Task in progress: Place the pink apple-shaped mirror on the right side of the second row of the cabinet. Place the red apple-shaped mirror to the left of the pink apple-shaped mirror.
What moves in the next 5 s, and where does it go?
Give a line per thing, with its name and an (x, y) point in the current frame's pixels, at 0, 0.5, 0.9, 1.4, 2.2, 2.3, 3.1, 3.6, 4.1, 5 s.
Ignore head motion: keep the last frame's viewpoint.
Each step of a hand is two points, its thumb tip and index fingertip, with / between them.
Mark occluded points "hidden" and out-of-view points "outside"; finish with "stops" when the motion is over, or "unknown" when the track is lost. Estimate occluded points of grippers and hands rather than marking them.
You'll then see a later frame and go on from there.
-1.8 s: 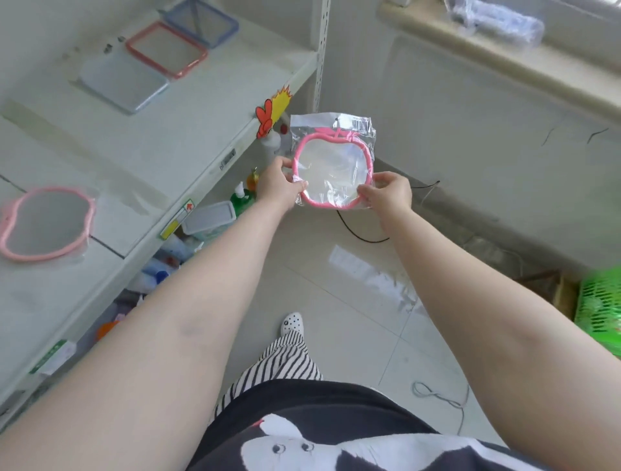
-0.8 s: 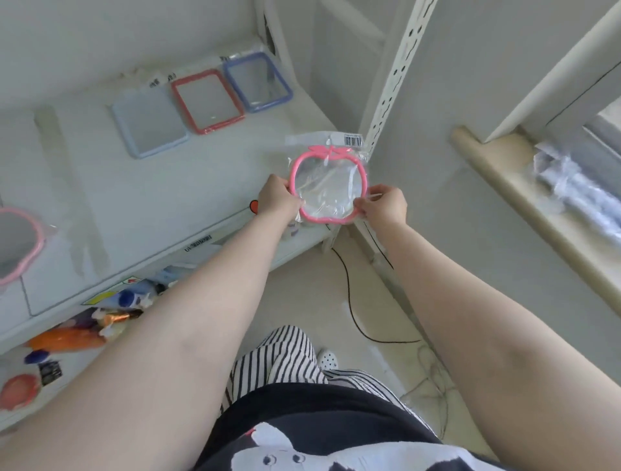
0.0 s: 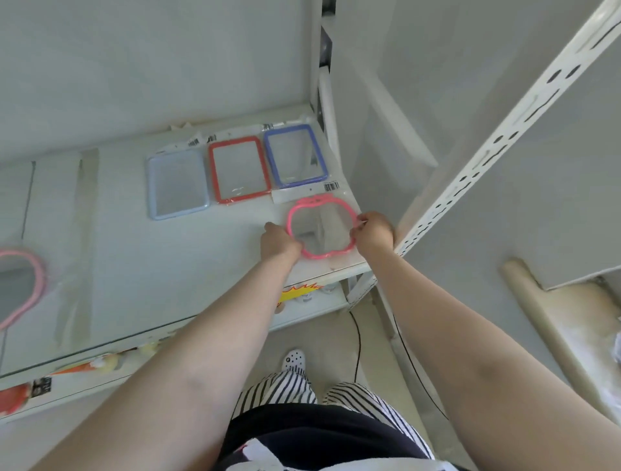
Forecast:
left hand: (301, 244)/(282, 233) (301, 247)/(286, 233) (301, 246)/(287, 231) (299, 243)/(276, 232) (99, 374)/(84, 347) (28, 419)/(16, 385) outside outside outside outside
right hand: (358, 230)/(358, 218) (358, 232)/(356, 222) (356, 233)/(357, 224) (347, 238)/(364, 226) (138, 353)/(146, 326) (80, 387)/(93, 356) outside outside outside outside

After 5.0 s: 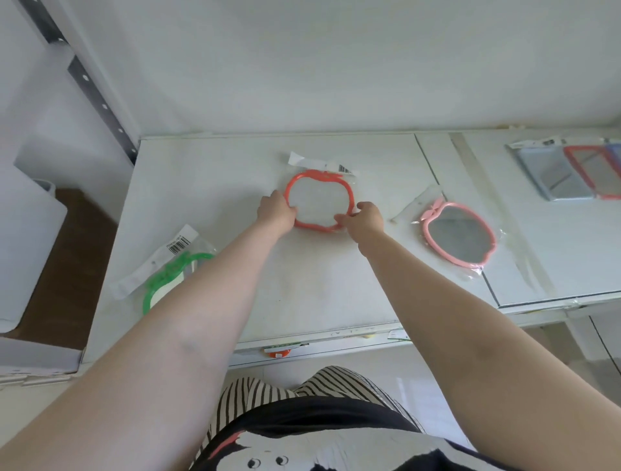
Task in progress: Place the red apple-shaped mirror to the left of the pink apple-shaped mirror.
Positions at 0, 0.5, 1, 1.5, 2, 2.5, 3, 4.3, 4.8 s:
red apple-shaped mirror: (319, 201) (315, 199) (358, 315) outside outside outside outside outside outside
left hand: (294, 207)/(282, 204) (284, 218)/(282, 213) (313, 339)/(311, 333) outside outside outside outside outside outside
right hand: (338, 215)/(357, 210) (336, 228)/(342, 218) (372, 372)/(389, 367) outside outside outside outside outside outside

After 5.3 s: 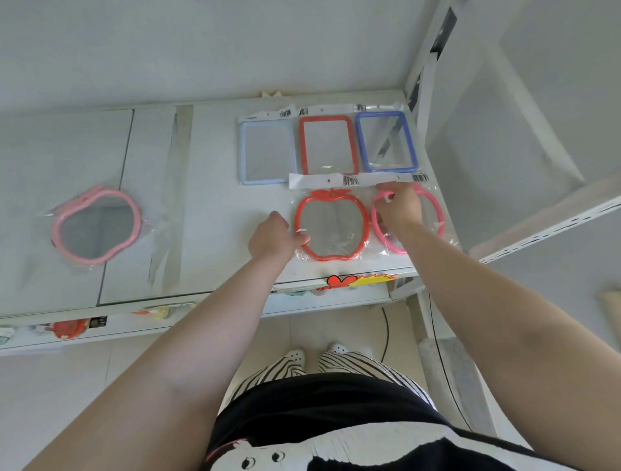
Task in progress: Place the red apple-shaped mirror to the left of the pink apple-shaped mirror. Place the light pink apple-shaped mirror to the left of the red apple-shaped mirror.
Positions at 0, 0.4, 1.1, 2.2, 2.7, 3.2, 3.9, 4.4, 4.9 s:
left hand: (307, 234)/(285, 227) (344, 256)/(336, 205) (352, 252)/(340, 206) (329, 233)/(330, 213) (257, 331)/(256, 300) (93, 462)/(95, 425) outside outside outside
right hand: (382, 201)/(378, 186) (371, 230)/(382, 216) (373, 240)/(384, 220) (367, 242)/(376, 219) (302, 312)/(301, 283) (141, 435)/(142, 400) outside outside outside

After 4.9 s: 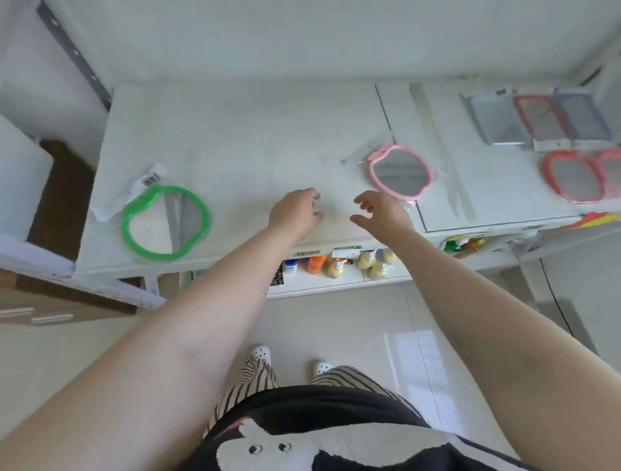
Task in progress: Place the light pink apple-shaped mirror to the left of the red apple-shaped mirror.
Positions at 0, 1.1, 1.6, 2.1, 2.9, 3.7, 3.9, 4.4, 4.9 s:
light pink apple-shaped mirror: (400, 172) (403, 171) (417, 178) (445, 247) (604, 304) (576, 215) (561, 199) (529, 184) (522, 183)
left hand: (318, 211)/(316, 194) (386, 172)/(383, 173) (390, 176)/(393, 173) (416, 204)/(417, 206) (569, 257)/(568, 248) (551, 181)/(551, 173) (535, 166)/(540, 157) (506, 157)/(496, 151) (500, 157)/(491, 153)
right hand: (352, 218)/(356, 203) (427, 171)/(435, 166) (453, 183)/(449, 184) (487, 268)/(481, 270) outside (616, 225)/(616, 226) (602, 206)/(598, 207) (566, 189)/(576, 189) (560, 183)/(572, 188)

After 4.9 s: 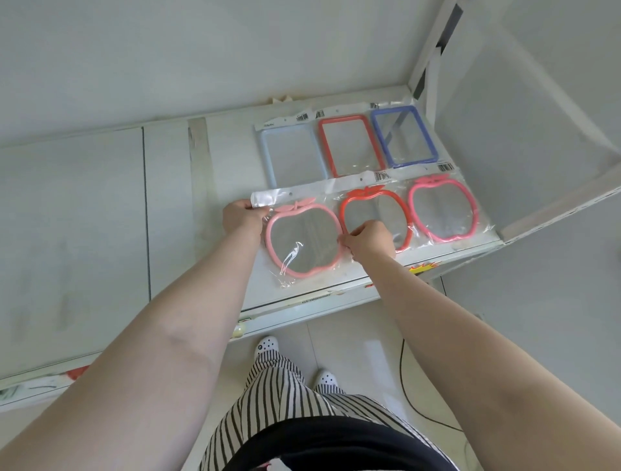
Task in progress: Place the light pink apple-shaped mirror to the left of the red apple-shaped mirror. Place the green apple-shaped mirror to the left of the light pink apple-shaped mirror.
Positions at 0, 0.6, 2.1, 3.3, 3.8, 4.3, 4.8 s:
left hand: (270, 211)/(265, 205) (338, 231)/(312, 196) (322, 228)/(321, 204) outside outside outside outside
right hand: (340, 238)/(348, 246) (358, 231)/(371, 216) (388, 219)/(397, 199) outside outside outside outside

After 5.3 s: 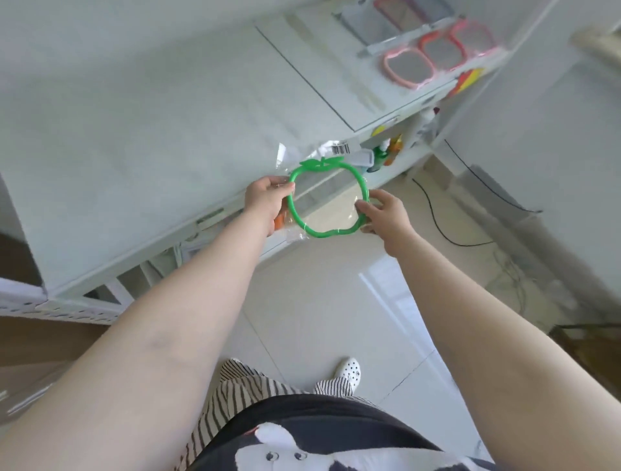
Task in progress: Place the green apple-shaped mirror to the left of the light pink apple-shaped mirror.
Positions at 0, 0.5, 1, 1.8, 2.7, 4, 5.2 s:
green apple-shaped mirror: (328, 198) (421, 190) (443, 124) (429, 76) (373, 76) (375, 79) (386, 74)
left hand: (294, 187)/(292, 183) (391, 176)/(386, 173) (412, 118)/(410, 112) (395, 74)/(395, 70) (344, 69)/(337, 73) (398, 82)/(378, 64) (439, 58)/(417, 50)
right hand: (359, 204)/(359, 199) (453, 200)/(449, 200) (470, 138)/(467, 132) (456, 81)/(448, 78) (398, 81)/(400, 75) (408, 75)/(407, 64) (468, 49)/(468, 38)

